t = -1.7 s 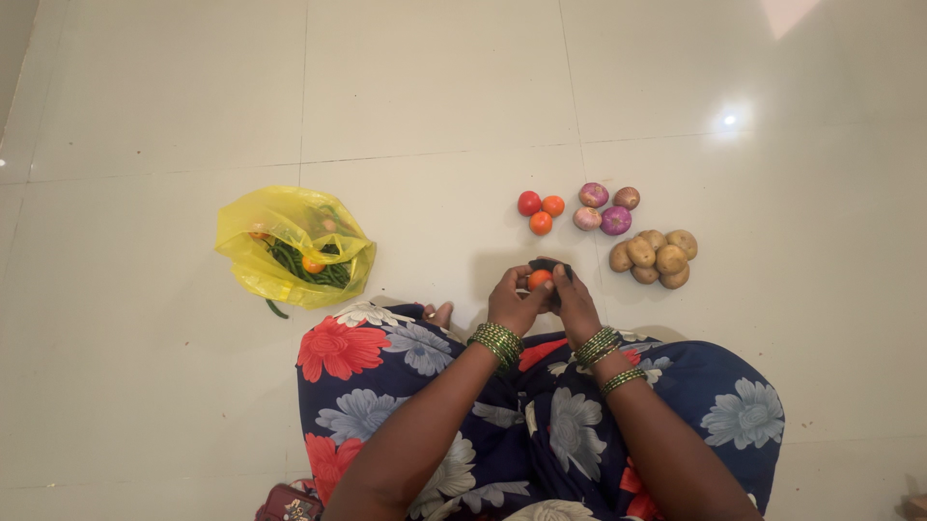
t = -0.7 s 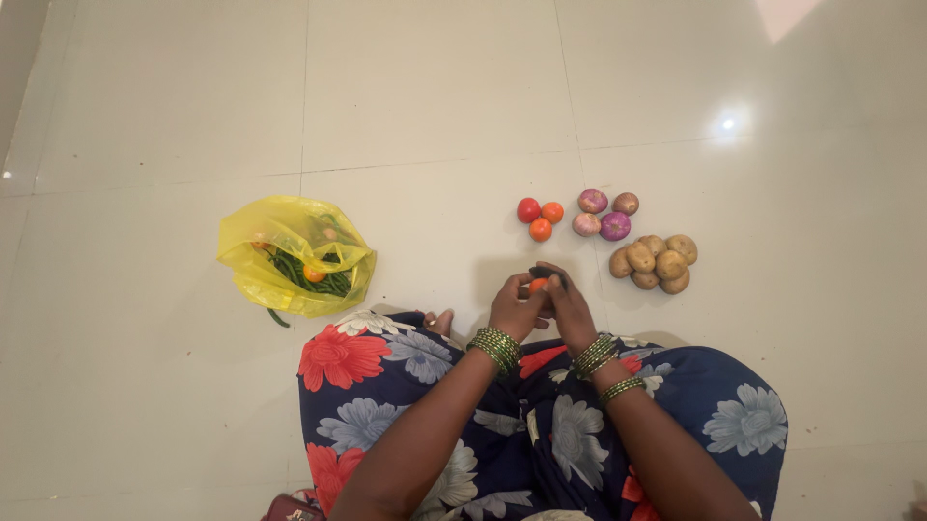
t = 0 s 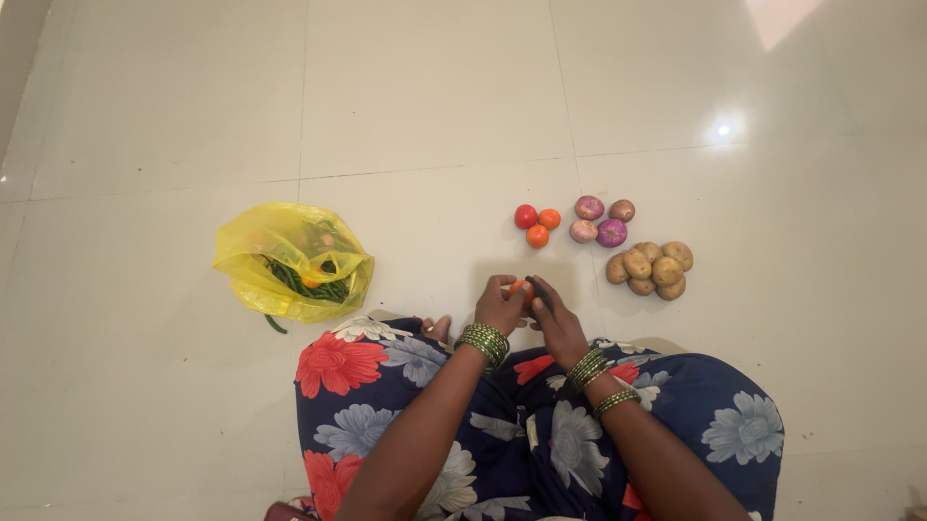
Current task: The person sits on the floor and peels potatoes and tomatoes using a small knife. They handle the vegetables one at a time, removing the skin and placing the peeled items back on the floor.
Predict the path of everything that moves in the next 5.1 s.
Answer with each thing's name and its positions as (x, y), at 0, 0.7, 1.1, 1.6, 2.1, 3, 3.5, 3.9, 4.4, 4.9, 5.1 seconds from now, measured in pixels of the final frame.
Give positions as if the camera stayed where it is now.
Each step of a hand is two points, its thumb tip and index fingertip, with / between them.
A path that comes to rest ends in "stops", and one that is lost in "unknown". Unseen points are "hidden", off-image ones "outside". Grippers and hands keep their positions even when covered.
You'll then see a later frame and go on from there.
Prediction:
red-orange tomato: (523, 292) (524, 284) (512, 271) (518, 282) (531, 293) (528, 279) stops
small dark cloth: (539, 291) (539, 282) (532, 285) (536, 283) (540, 285) (539, 270) (538, 273) (540, 274) (564, 269) (612, 252) (610, 253)
left hand: (525, 285)/(516, 282) (532, 287)/(518, 272) (519, 271)/(508, 264) (526, 276)/(519, 280) (532, 285)/(528, 286) (533, 279)/(526, 270) stops
right hand: (538, 301)/(536, 279) (539, 291)/(534, 267) (528, 301)/(530, 262) (532, 292)/(531, 263) (548, 280)/(531, 274) (544, 280)/(535, 260) (545, 277)/(533, 262) (544, 278)/(532, 262) (590, 256)/(563, 246) (646, 242)/(611, 227) (643, 243)/(609, 228)

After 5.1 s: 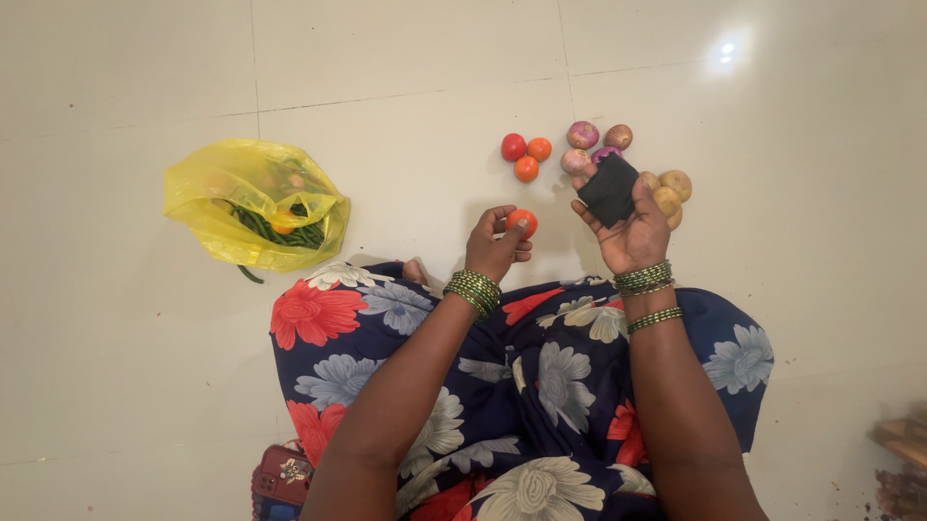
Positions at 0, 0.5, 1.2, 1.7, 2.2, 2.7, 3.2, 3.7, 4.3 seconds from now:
red-orange tomato: (521, 223) (522, 222) (521, 219) (521, 219) (528, 219) (514, 217) (513, 234) stops
small dark cloth: (610, 191) (583, 201) (542, 217) (555, 218) (555, 216) (530, 214) (537, 216) (533, 216) (530, 207)
left hand: (521, 220)/(515, 210) (521, 218)/(516, 212) (522, 216)/(519, 210) (519, 214)/(516, 209) (528, 216)/(520, 207) (519, 211)/(517, 206) (506, 211)/(519, 210) (520, 219)/(512, 194) (544, 240)/(520, 215)
right hand: (647, 178)/(610, 162) (605, 185)/(582, 175) (536, 225)/(534, 200) (558, 213)/(551, 194) (558, 212)/(552, 193) (533, 232)/(530, 195) (556, 225)/(547, 205) (541, 246)/(533, 202) (560, 229)/(548, 199)

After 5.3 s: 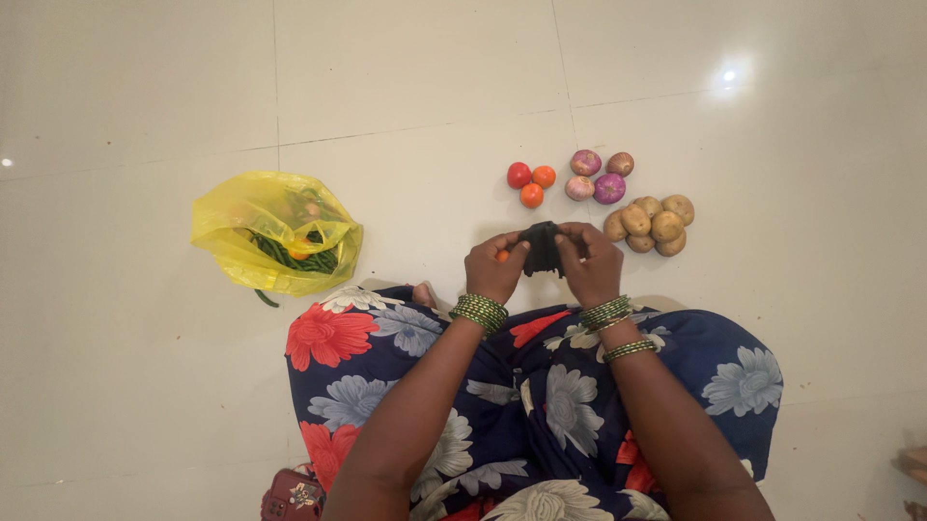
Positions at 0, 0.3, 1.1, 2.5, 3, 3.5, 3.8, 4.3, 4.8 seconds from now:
red-orange tomato: (503, 256) (503, 256) (499, 257) (504, 259) (514, 265) (523, 274) (522, 274) (504, 260) (521, 250)
right hand: (561, 238)/(564, 230) (555, 241)/(560, 228) (562, 243)/(560, 230) (543, 246)/(556, 222) (532, 255)/(543, 239) (532, 252)/(546, 238) (544, 247)/(554, 230) (556, 246)/(550, 238) (565, 237)/(562, 229)

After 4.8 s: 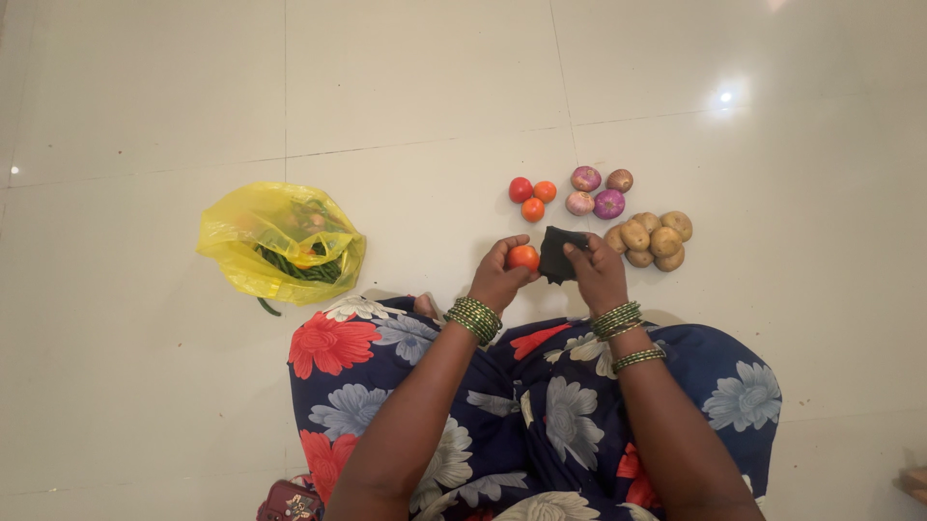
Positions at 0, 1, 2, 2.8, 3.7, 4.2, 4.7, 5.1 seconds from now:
small dark cloth: (561, 255) (543, 256) (530, 252) (534, 252) (539, 259) (522, 252) (530, 247) (532, 249)
right hand: (567, 247)/(564, 239) (547, 259)/(543, 241) (541, 263)/(536, 241) (537, 259)/(533, 239) (545, 252)/(533, 241) (531, 262)/(526, 239) (537, 259)/(532, 239) (539, 257)/(530, 241)

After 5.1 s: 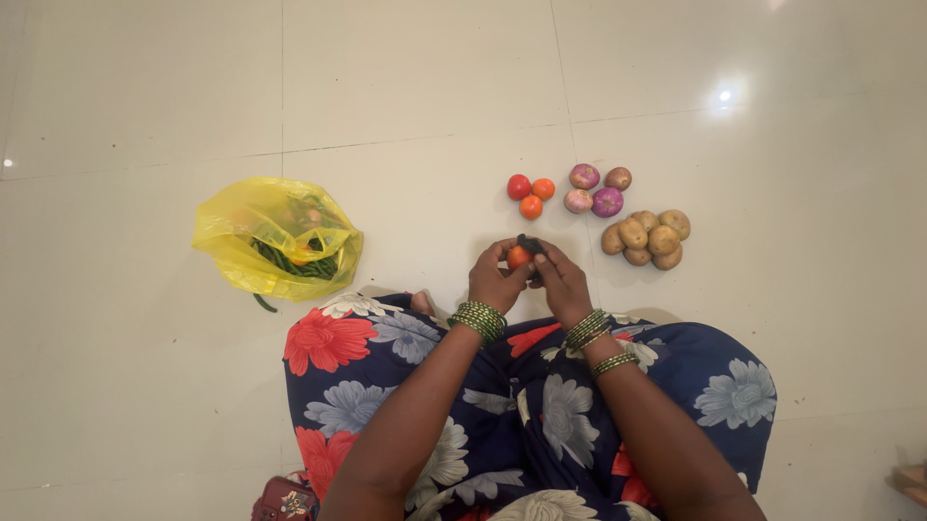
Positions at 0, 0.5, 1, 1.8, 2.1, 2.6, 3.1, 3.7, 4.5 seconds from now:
red-orange tomato: (519, 258) (511, 255) (519, 256) (518, 256) (513, 259) (519, 260) (507, 257) (510, 260) (517, 224)
left hand: (531, 265)/(518, 243) (525, 259)/(509, 243) (530, 266)/(517, 243) (530, 268)/(511, 244) (530, 265)/(513, 244) (534, 270)/(515, 247) (526, 263)/(509, 243) (528, 265)/(508, 249) (520, 234)/(505, 211)

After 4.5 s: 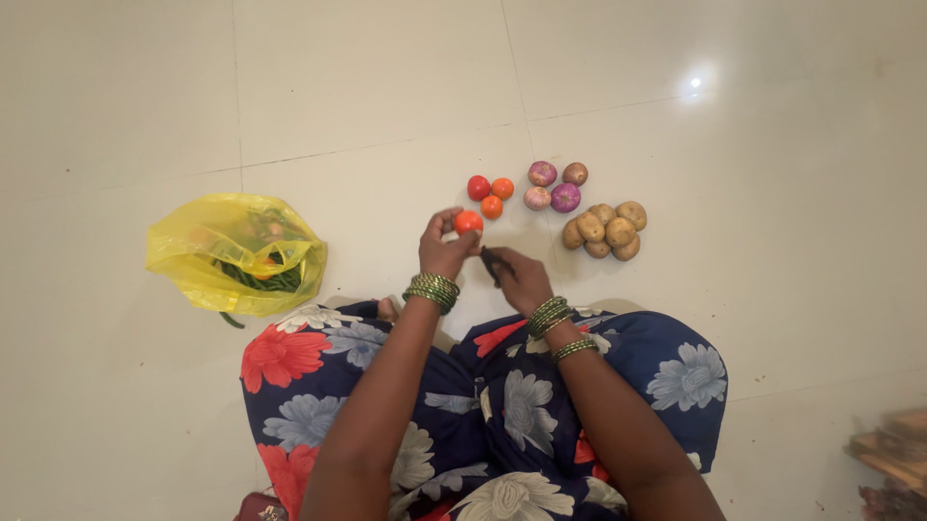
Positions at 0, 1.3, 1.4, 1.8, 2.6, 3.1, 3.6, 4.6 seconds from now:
red-orange tomato: (468, 223) (496, 186) stops
small dark cloth: (492, 263) (471, 286) (470, 286) (470, 285) (470, 293) stops
left hand: (475, 233)/(459, 210) (498, 206)/(491, 176) (497, 206)/(489, 175) (497, 206)/(490, 172) (434, 237)/(435, 217) (277, 267)/(257, 268) (268, 226)/(267, 196) (266, 275)/(267, 257)
right hand: (496, 265)/(485, 252) (478, 293)/(464, 280) (478, 292)/(465, 280) (476, 292)/(464, 281) (477, 298)/(467, 289) stops

